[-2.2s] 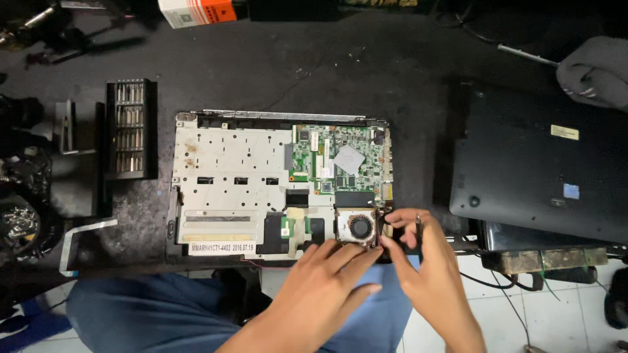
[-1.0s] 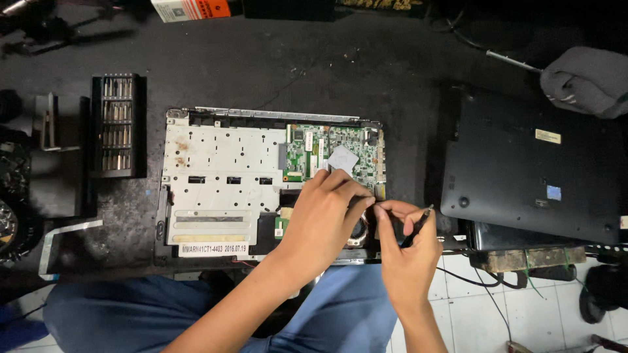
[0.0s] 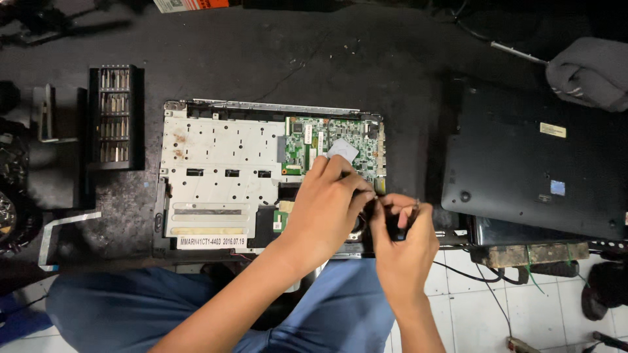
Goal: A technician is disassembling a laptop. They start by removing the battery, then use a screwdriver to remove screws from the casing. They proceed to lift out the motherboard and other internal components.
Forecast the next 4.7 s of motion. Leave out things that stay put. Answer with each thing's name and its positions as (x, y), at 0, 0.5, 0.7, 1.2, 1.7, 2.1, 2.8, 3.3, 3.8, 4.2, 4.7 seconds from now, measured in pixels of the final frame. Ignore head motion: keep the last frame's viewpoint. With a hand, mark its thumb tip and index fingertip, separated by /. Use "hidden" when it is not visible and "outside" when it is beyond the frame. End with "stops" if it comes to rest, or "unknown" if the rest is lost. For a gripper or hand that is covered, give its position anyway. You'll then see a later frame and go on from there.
black precision screwdriver: (408, 222) (410, 198) (408, 196) (409, 195) (412, 200) (411, 203) (413, 196) (407, 197) (409, 188) (413, 196) (412, 201)
left hand: (369, 192)/(370, 192) (355, 187)/(360, 195) (354, 188)/(360, 196) (356, 191)/(356, 202) (354, 190)/(354, 203) (355, 189)/(354, 200) (356, 192)/(351, 209) (358, 191)/(357, 203) (358, 189)/(356, 203) (358, 190)/(358, 204) (356, 192)/(349, 202)
right hand: (379, 205)/(401, 226) (378, 203)/(400, 210) (373, 201)/(397, 209) (372, 198)/(395, 207) (373, 201)/(397, 212) (372, 199)/(396, 211) (376, 202)/(392, 204) (383, 202)/(400, 205) (381, 204)/(398, 199) (382, 205)/(400, 203) (381, 204)/(411, 212)

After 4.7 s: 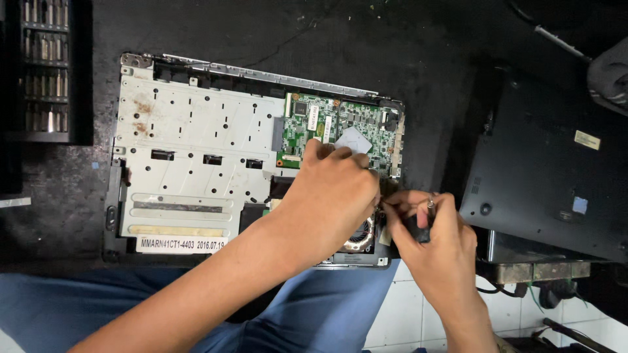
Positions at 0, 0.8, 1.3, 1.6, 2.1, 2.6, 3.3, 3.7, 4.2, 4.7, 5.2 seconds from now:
black precision screwdriver: (430, 212) (424, 210) (424, 206) (415, 203) (424, 208) (424, 205) (429, 200) (431, 198) (421, 194) (419, 189) (451, 241)
left hand: (364, 194)/(354, 205) (336, 199)/(356, 204) (338, 197)/(356, 206) (346, 196)/(354, 208) (370, 193)/(355, 207) (367, 193)/(356, 205) (345, 197)/(357, 201) (343, 196)/(358, 199) (342, 200)/(360, 200) (347, 196)/(355, 202) (210, 294)/(215, 295)
right hand: (390, 210)/(427, 225) (395, 212)/(417, 218) (390, 213)/(421, 219) (388, 212)/(417, 214) (390, 213)/(419, 213) (390, 212)/(419, 214) (392, 209)/(421, 209) (392, 209)/(426, 210) (391, 209)/(414, 204) (399, 212)/(427, 215) (441, 251)/(440, 246)

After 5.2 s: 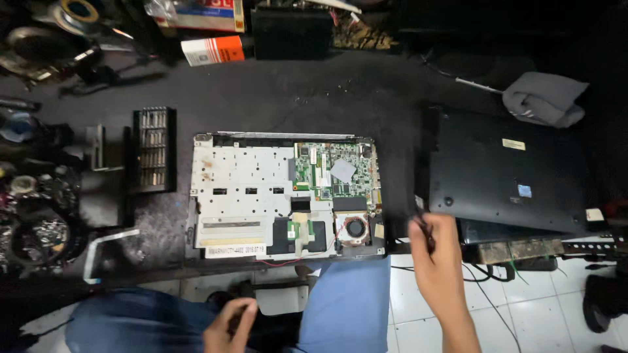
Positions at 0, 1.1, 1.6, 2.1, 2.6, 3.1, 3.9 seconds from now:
black precision screwdriver: (423, 222) (424, 180) stops
left hand: (252, 305)/(255, 307) (262, 290)/(268, 294) stops
right hand: (415, 227)/(416, 226) (347, 262)/(343, 237) (348, 260)/(342, 236) (348, 260)/(342, 236) (351, 258)/(342, 238) (353, 262)/(342, 241) (353, 263)/(358, 252)

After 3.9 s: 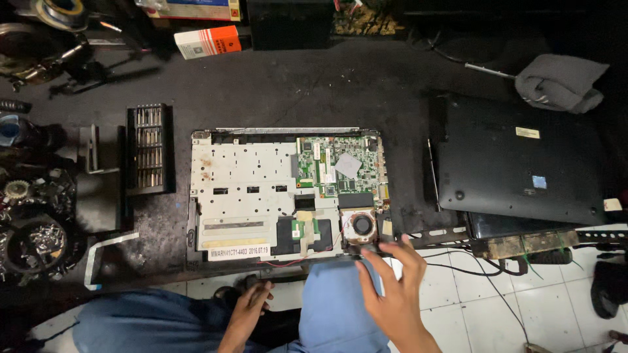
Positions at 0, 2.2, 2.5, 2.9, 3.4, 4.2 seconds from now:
black precision screwdriver: (434, 176) (434, 176) (434, 176) (434, 176) (433, 160) (477, 240)
left hand: (268, 287)/(275, 289) (273, 343)/(282, 316) (267, 265)/(278, 266) (320, 91)/(326, 80) (329, 78)/(326, 79) (323, 267)/(332, 269)
right hand: (359, 261)/(364, 250) (322, 311)/(272, 296) (429, 222)/(439, 203) (429, 194)/(436, 171) (432, 167)/(441, 162) (475, 280)/(451, 231)

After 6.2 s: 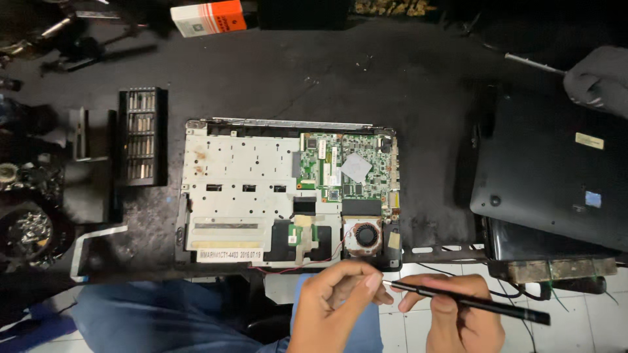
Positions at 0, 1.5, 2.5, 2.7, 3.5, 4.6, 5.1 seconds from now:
black precision screwdriver: (467, 301) (435, 254) (404, 262) (389, 266) (414, 277) (398, 268) (438, 265)
left hand: (376, 276)/(381, 281) (357, 241)/(357, 211) (404, 285)/(406, 267) (409, 277)/(415, 263) (419, 292)/(413, 273) (352, 249)/(353, 221) (353, 251)/(358, 218)
right hand: (442, 290)/(428, 285) (416, 248)/(409, 250) (408, 257)/(420, 263) (416, 290)/(438, 274) (407, 280)/(466, 286) (404, 274)/(449, 281) (469, 259)/(481, 273)

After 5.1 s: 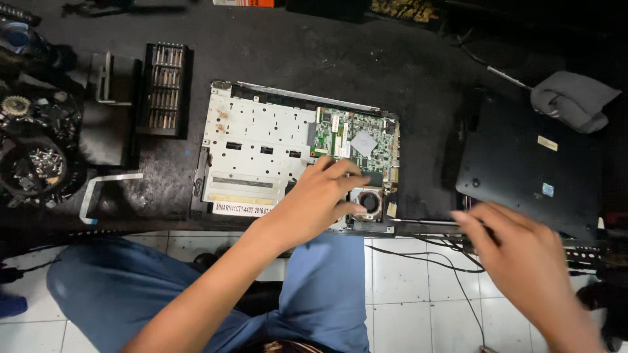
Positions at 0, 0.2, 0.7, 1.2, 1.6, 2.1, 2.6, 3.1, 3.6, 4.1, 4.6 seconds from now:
black precision screwdriver: (437, 223) (452, 268) (410, 247) (418, 174) (384, 177) stops
flat black laptop battery: (327, 9) (327, 9) (327, 9) (327, 9) (327, 9) (323, 2) (277, 147) (260, 177) (260, 184) (266, 173) (263, 187)
left hand: (363, 211)/(368, 183) (335, 204)/(347, 184) (181, 277)/(195, 274) (216, 263)/(226, 264) (264, 238)/(269, 242) (259, 233)/(262, 237) (259, 241)/(266, 242) (258, 242)/(263, 242) stops
right hand: (460, 222)/(467, 235) (465, 267)/(446, 268) (425, 214)/(403, 235) (414, 187)/(429, 171) (376, 90)/(380, 76) outside (274, 127)/(267, 109) (249, 158)/(240, 139) (254, 154)/(244, 141) (260, 139)/(245, 132) (252, 157)/(244, 149)

